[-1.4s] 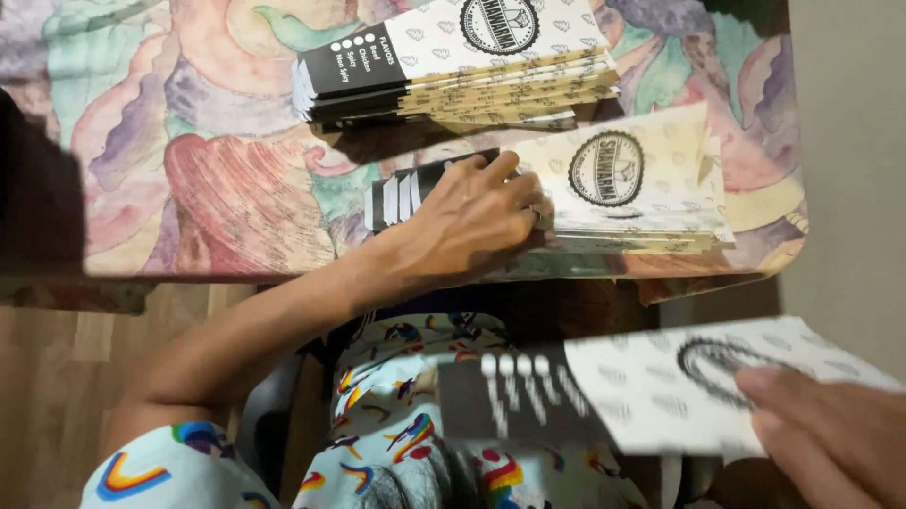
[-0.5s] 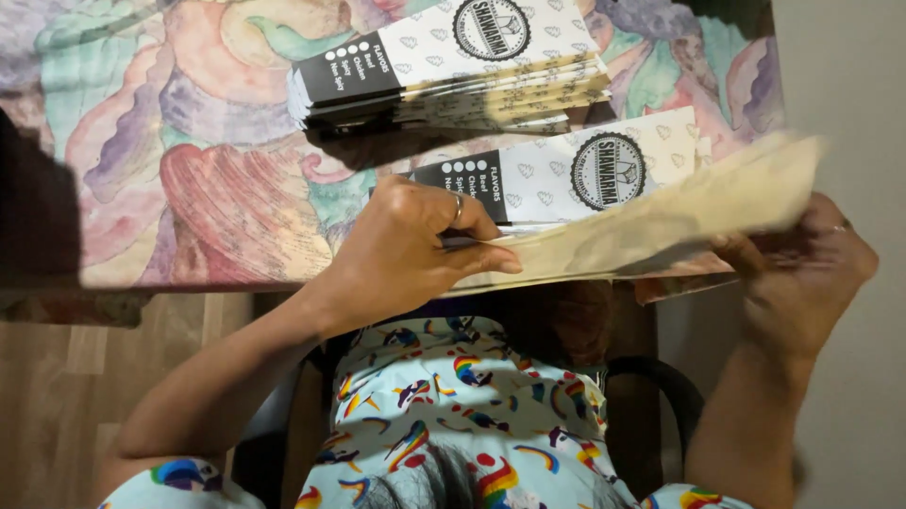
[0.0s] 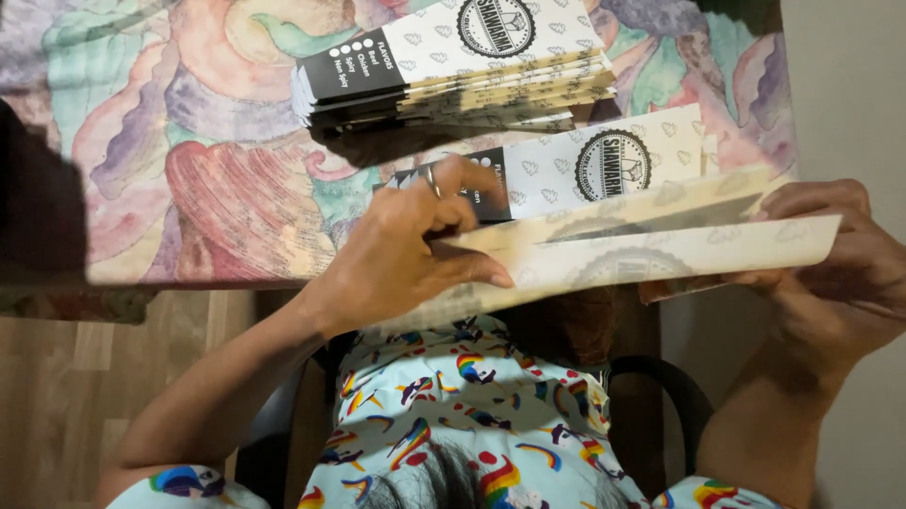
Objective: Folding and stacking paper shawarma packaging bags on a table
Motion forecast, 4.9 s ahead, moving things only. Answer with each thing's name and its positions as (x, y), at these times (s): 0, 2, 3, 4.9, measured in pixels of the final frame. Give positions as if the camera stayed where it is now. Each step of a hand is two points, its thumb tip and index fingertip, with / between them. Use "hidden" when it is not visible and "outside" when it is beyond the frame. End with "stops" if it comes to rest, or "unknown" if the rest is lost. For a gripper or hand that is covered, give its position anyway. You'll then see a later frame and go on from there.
bunch of nested shawarma paper bags: (609, 254) (172, 196) (281, 199) (561, 171)
left hand: (511, 285)/(478, 233) (84, 284)/(67, 281) (177, 218)/(196, 213) (583, 213)/(521, 220)
right hand: (732, 268)/(773, 252) (764, 161)/(763, 146) (799, 121)/(812, 150) (869, 337)/(807, 319)

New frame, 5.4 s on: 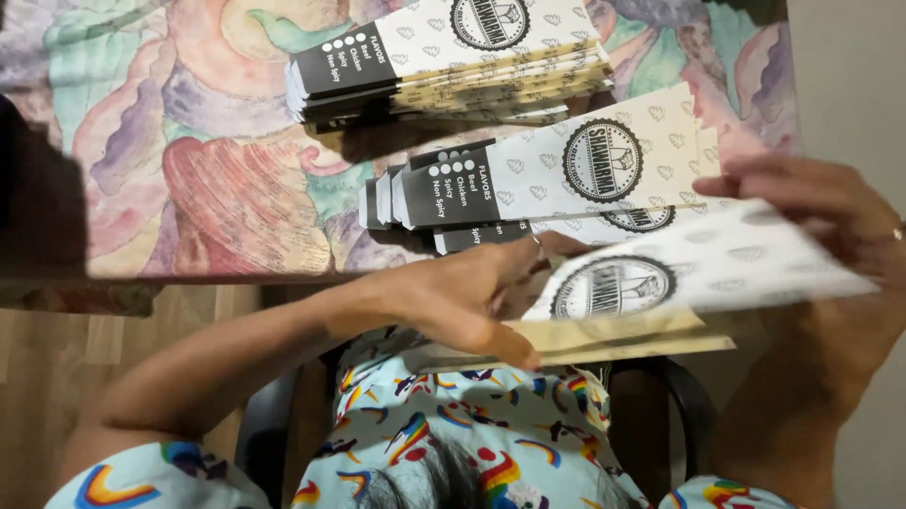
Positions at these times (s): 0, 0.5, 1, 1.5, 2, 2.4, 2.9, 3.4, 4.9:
bunch of nested shawarma paper bags: (637, 294) (612, 283) (450, 234) (231, 175) (462, 204) (543, 238) (512, 240) (440, 231) (543, 155)
shawarma paper bag: hidden hidden (689, 191) (599, 182) (485, 170) (485, 170) (485, 170) hidden hidden
shawarma paper bag: hidden hidden hidden hidden hidden hidden (669, 201) (666, 158) hidden
left hand: (537, 364)/(562, 285) (493, 347)/(539, 217) (371, 304)/(370, 222) (197, 295)/(129, 158) (380, 300)/(380, 170) (448, 315)/(449, 192) (431, 316)/(432, 194) (377, 280)/(380, 246) (495, 196)/(492, 157)
right hand: (760, 259)/(751, 188) (690, 246)/(725, 216) (790, 173)/(802, 163) (744, 151)/(743, 149) (783, 125)/(768, 126) (647, 206)/(676, 188) (700, 209)/(714, 183) (801, 157)/(779, 148) unknown

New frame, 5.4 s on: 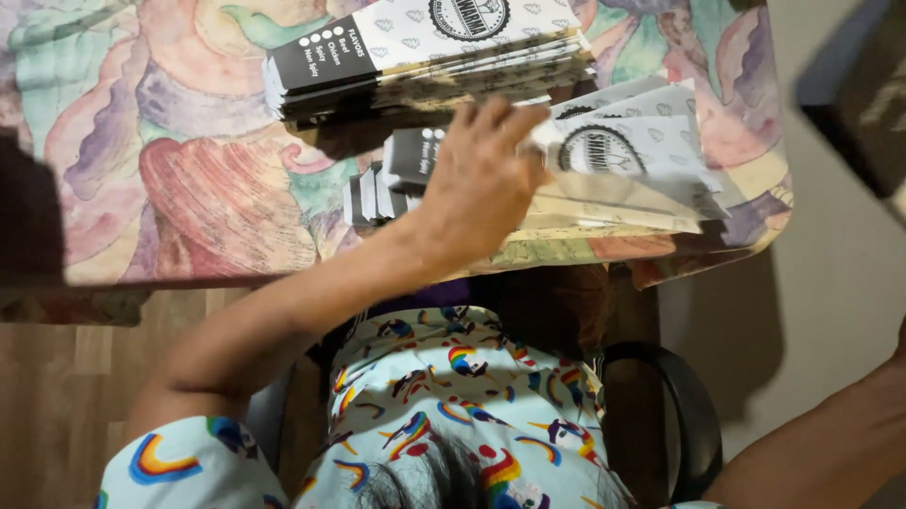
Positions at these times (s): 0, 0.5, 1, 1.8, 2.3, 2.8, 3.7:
bunch of nested shawarma paper bags: (566, 167) (472, 170) (472, 170) (472, 170) hidden hidden hidden
bunch of nested shawarma paper bags: hidden (687, 211) (580, 232) (556, 205) (256, 154) (229, 141) (181, 118)
shawarma paper bag: hidden hidden hidden hidden (614, 148) (558, 164) hidden
left hand: (553, 174)/(541, 166) (576, 347)/(494, 101) (485, 281)/(481, 255) (435, 262)/(364, 252) (107, 208)/(122, 214) unknown

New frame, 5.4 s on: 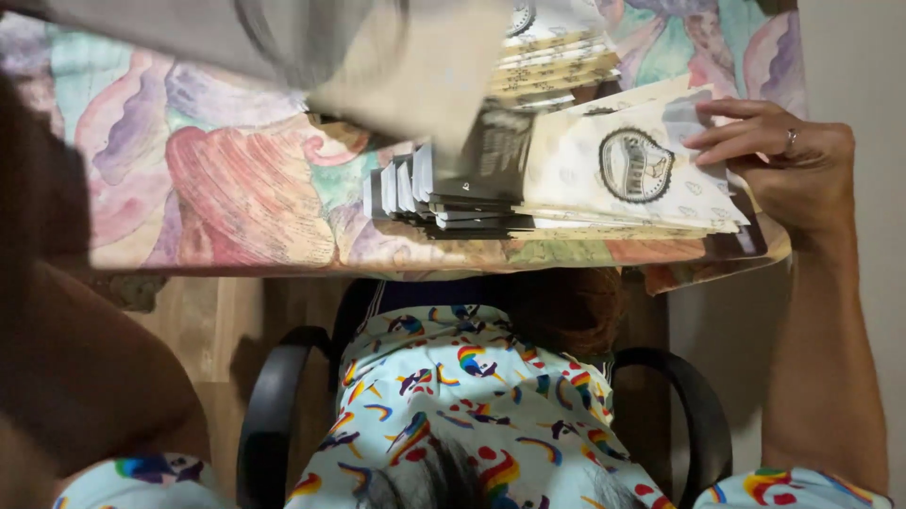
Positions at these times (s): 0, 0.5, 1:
shawarma paper bag: (587, 163) (582, 189) (582, 189)
right hand: (711, 148)/(706, 159) (705, 149)/(707, 163) (815, 137)/(824, 116)

